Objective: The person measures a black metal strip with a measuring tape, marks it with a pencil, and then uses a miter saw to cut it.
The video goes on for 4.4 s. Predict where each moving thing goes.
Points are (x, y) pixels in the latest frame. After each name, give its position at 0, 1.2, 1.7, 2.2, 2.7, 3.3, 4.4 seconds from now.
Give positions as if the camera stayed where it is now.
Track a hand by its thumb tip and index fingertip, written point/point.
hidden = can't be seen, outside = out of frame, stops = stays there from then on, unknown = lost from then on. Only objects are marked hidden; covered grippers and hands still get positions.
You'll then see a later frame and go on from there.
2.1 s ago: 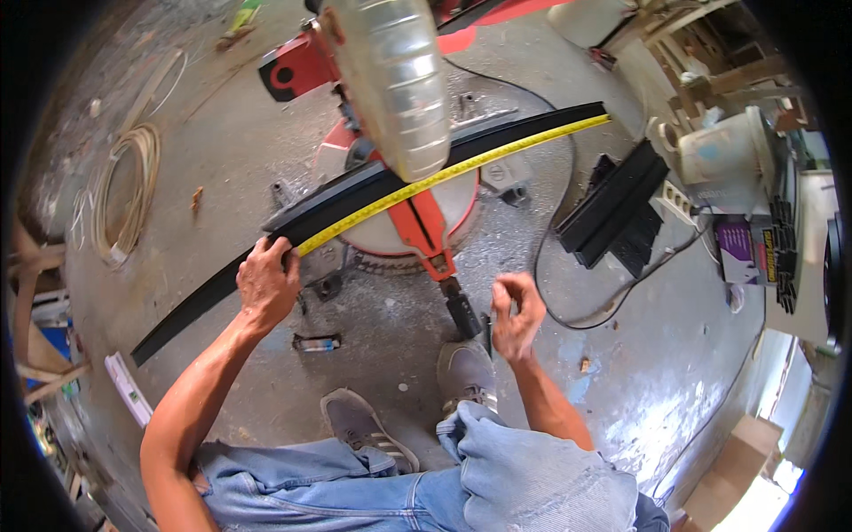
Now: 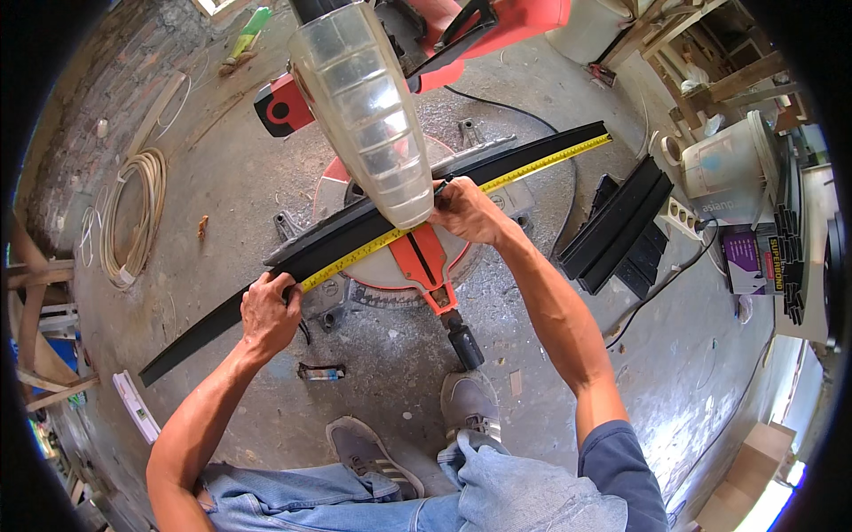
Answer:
tape measure with yellow blade: (288, 291) (288, 292) (286, 293) (285, 295) (283, 296) (277, 303) (276, 309)
dark pencil: (441, 186) (440, 188) (436, 193) (431, 194) (430, 194) (427, 203) (428, 204)

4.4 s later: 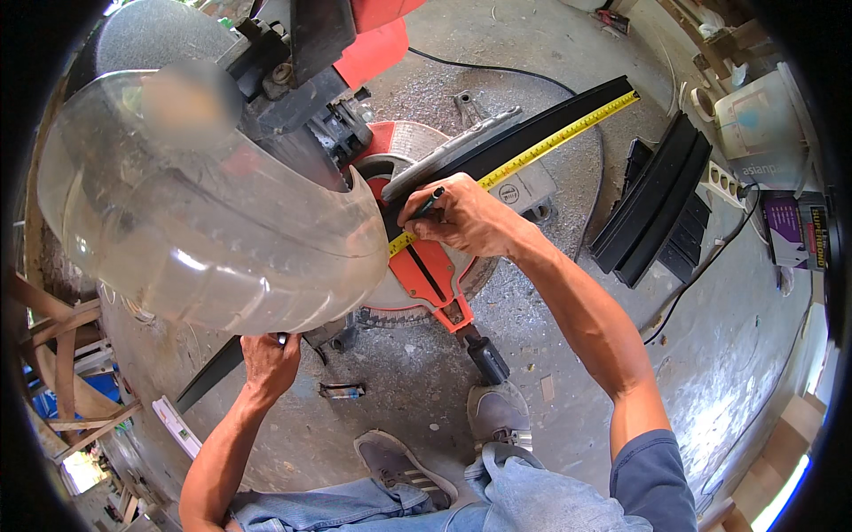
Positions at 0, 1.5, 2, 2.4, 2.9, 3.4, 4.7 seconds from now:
tape measure with yellow blade: (282, 339) (283, 334) (283, 334) (288, 334) (341, 397) (359, 383) (363, 398)
dark pencil: (425, 206) (427, 205) (427, 205) (464, 187) (484, 385) (410, 388) hidden
left hand: (299, 321)/(292, 315) (298, 323)/(292, 318) (298, 323)/(292, 317) (299, 326)/(294, 324) (353, 397)/(353, 392) (386, 415)/(374, 388) (373, 420)/(353, 379)
right hand: (415, 230)/(409, 223) (413, 229)/(409, 222) (413, 226)/(408, 222) (439, 201)/(425, 201) (470, 419)/(481, 410) (417, 410)/(433, 399) (383, 406)/(368, 388)

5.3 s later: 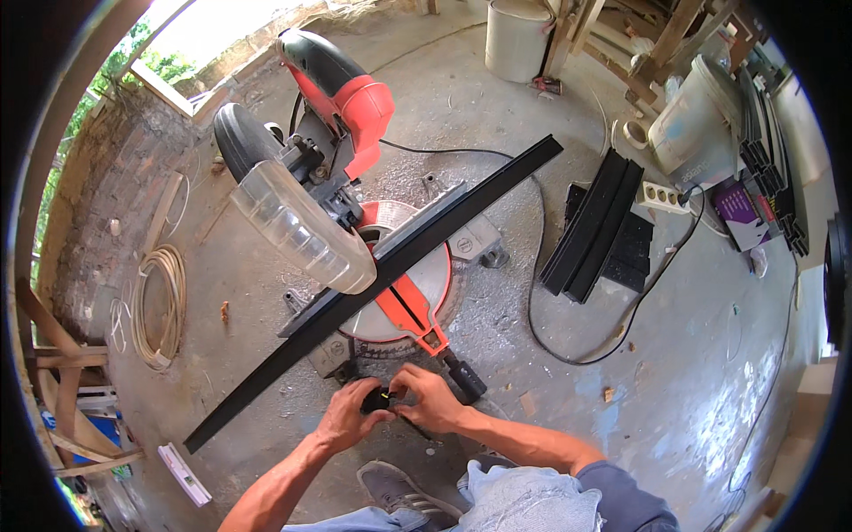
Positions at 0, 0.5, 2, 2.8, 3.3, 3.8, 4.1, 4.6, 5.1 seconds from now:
tape measure with yellow blade: (377, 399) (295, 352) (295, 359) (352, 431) (373, 428) (394, 423) stops
long black metal strip: (363, 289) (363, 289) (363, 289) (363, 289) (363, 289) (389, 270) (469, 209) (452, 224) (452, 226)
red and black miter saw head: (309, 162) (309, 162) (309, 162) (309, 162) (309, 162) (319, 208) (352, 236) (365, 257) (375, 259)
left hand: (389, 417)/(377, 382) (305, 352)/(300, 350) (304, 359)/(303, 359) (362, 434)/(363, 431) (412, 421)/(397, 399) (351, 326)/(339, 303) (348, 326)/(332, 305) (335, 328)/(319, 308) (336, 318)/(322, 299)
right hand: (397, 409)/(395, 388) (567, 154)/(565, 154) (565, 149)/(562, 151) (451, 363)/(450, 351) (288, 53)/(320, 43) (342, 135)/(355, 98) (424, 259)/(425, 172) (442, 300)/(447, 208) (448, 300)/(456, 209)

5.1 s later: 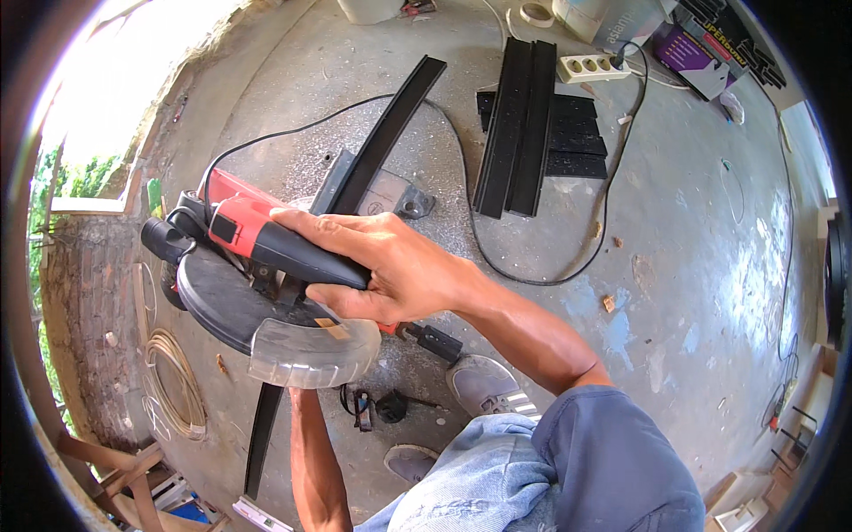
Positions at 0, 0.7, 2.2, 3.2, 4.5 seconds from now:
long black metal strip: (346, 199) (341, 203) (281, 365) (287, 362) (285, 358)
red and black miter saw head: (260, 282) (260, 282) (246, 263) (242, 258) (246, 250)
left hand: (303, 328)/(281, 317) (296, 333)/(276, 323) (337, 300)/(318, 286) stops
right hand: (327, 296)/(281, 207) (319, 303)/(279, 216) (250, 153)/(288, 200) (243, 129)/(280, 188) (254, 131)/(295, 187)

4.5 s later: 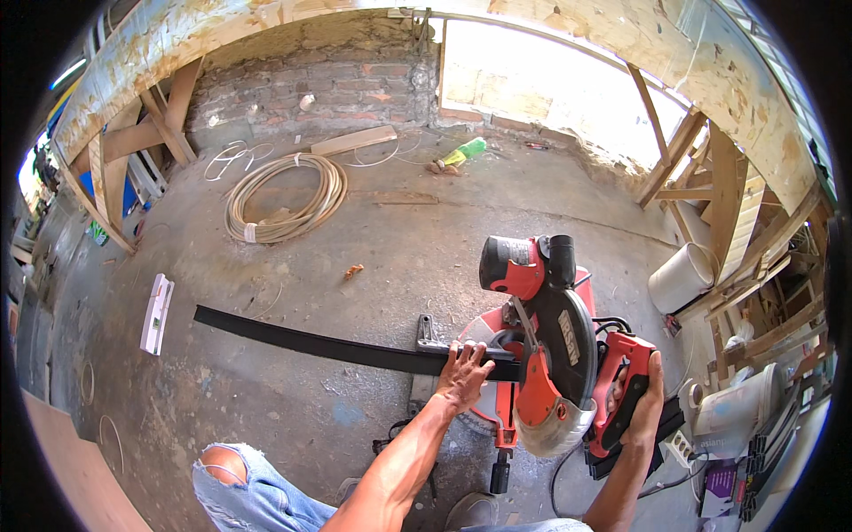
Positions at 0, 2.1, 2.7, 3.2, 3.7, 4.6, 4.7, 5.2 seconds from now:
right hand: (660, 353)/(624, 373) (653, 374)/(615, 389) (652, 375)/(614, 390) (653, 376)/(614, 391) stops

